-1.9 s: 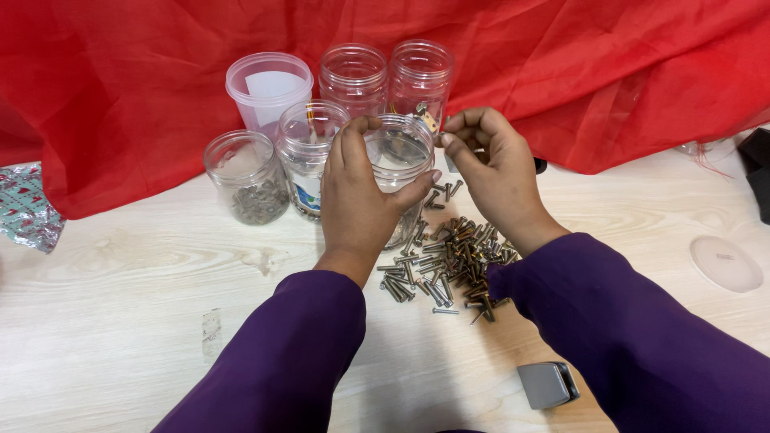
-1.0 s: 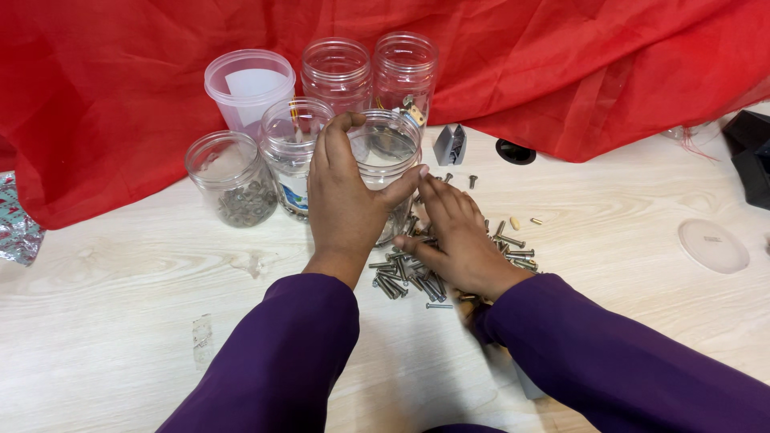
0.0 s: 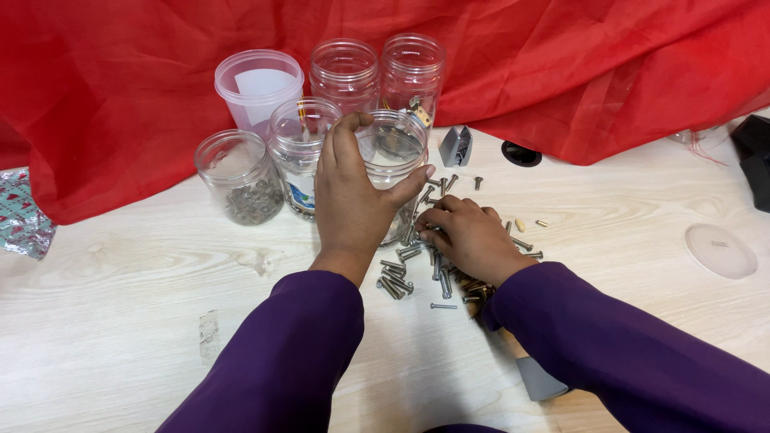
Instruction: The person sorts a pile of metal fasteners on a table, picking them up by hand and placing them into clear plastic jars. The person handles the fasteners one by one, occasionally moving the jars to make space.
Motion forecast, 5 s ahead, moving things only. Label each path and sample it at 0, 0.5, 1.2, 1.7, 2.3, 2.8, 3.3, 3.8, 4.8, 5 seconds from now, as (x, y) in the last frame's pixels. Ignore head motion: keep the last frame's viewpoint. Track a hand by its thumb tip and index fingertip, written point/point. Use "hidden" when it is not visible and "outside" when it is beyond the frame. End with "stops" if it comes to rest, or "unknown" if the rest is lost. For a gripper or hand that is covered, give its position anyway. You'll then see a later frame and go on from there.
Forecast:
small silver screw: hidden hidden (435, 176) (408, 127) (396, 126) hidden hidden hidden hidden hidden
thin silver screw: hidden hidden hidden hidden hidden hidden hidden hidden (478, 203) (456, 180)
left hand: (431, 170)/(364, 120) (432, 170)/(364, 120) (429, 170)/(362, 117) (419, 172)/(372, 124) (407, 140)/(397, 114) (403, 141)/(395, 117) (478, 319)/(480, 242) (476, 330)/(457, 242) (441, 271)/(435, 230) (450, 214)/(443, 186)
right hand: (424, 238)/(422, 225) (431, 242)/(422, 225) (439, 184)/(435, 174) (412, 131)/(406, 116) (406, 127)/(405, 106) (480, 165)/(477, 146) (506, 263)/(511, 217) (477, 271)/(497, 215) (477, 211)/(473, 200) (474, 168)/(465, 158)

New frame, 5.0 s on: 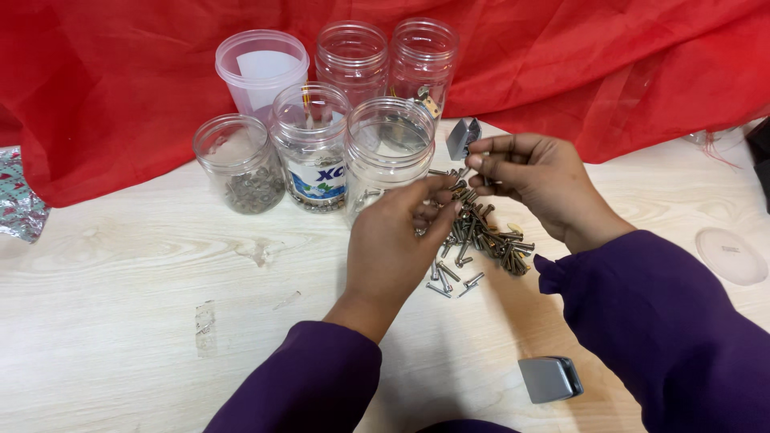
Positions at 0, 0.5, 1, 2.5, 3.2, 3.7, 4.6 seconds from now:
thin silver screw: (463, 172) (422, 93) (407, 110) hidden hidden hidden hidden
left hand: (458, 207)/(452, 178) (422, 113)/(414, 76) (397, 135)/(392, 113) (461, 280)/(457, 231) (451, 260)/(456, 254) (447, 268)/(461, 254) (455, 235)/(454, 224)
right hand: (483, 160)/(474, 150) (436, 85)/(432, 80) (421, 105)/(404, 79) (455, 214)/(451, 182) (458, 221)/(450, 201) (465, 246)/(456, 215) (461, 238)/(448, 211)

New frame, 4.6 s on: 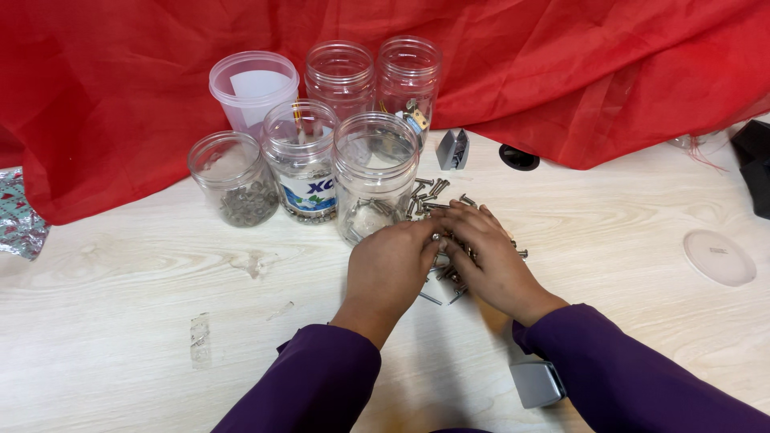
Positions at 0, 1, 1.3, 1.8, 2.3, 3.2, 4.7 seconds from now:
left hand: (439, 242)/(439, 231) (387, 140)/(370, 112) (389, 137)/(377, 143) (390, 138)/(377, 150) (389, 137)/(376, 149) (387, 143)/(376, 146) (434, 263)/(435, 245)
right hand: (447, 245)/(434, 219) (433, 297)/(412, 257) (436, 271)/(425, 252) (442, 236)/(433, 228) (439, 254)/(426, 242) (398, 149)/(384, 123) (425, 284)/(425, 235)

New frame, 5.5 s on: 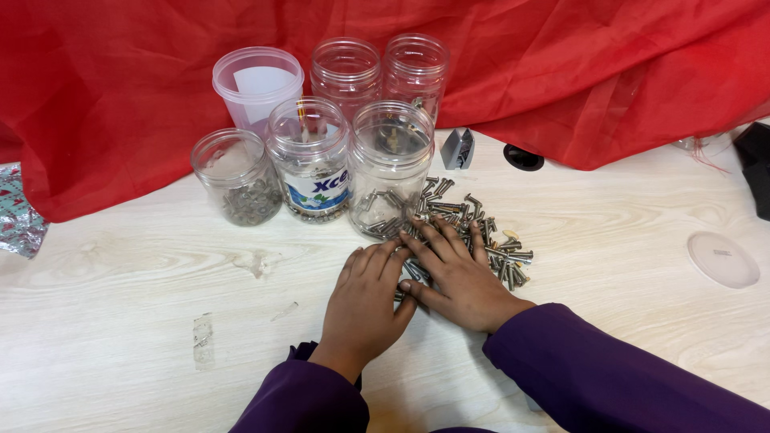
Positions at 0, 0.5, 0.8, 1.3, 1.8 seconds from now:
handful of steel bolts: (409, 272) (384, 272) (382, 278) (386, 274) (392, 267)
left hand: (411, 295)/(403, 248) (381, 284)/(372, 251) (388, 283)/(380, 256) (384, 285)/(384, 259) (391, 285)/(388, 259)
right hand: (404, 286)/(405, 232) (396, 293)/(386, 248) (394, 294)/(390, 262) (397, 282)/(396, 259) (408, 268)/(407, 252)

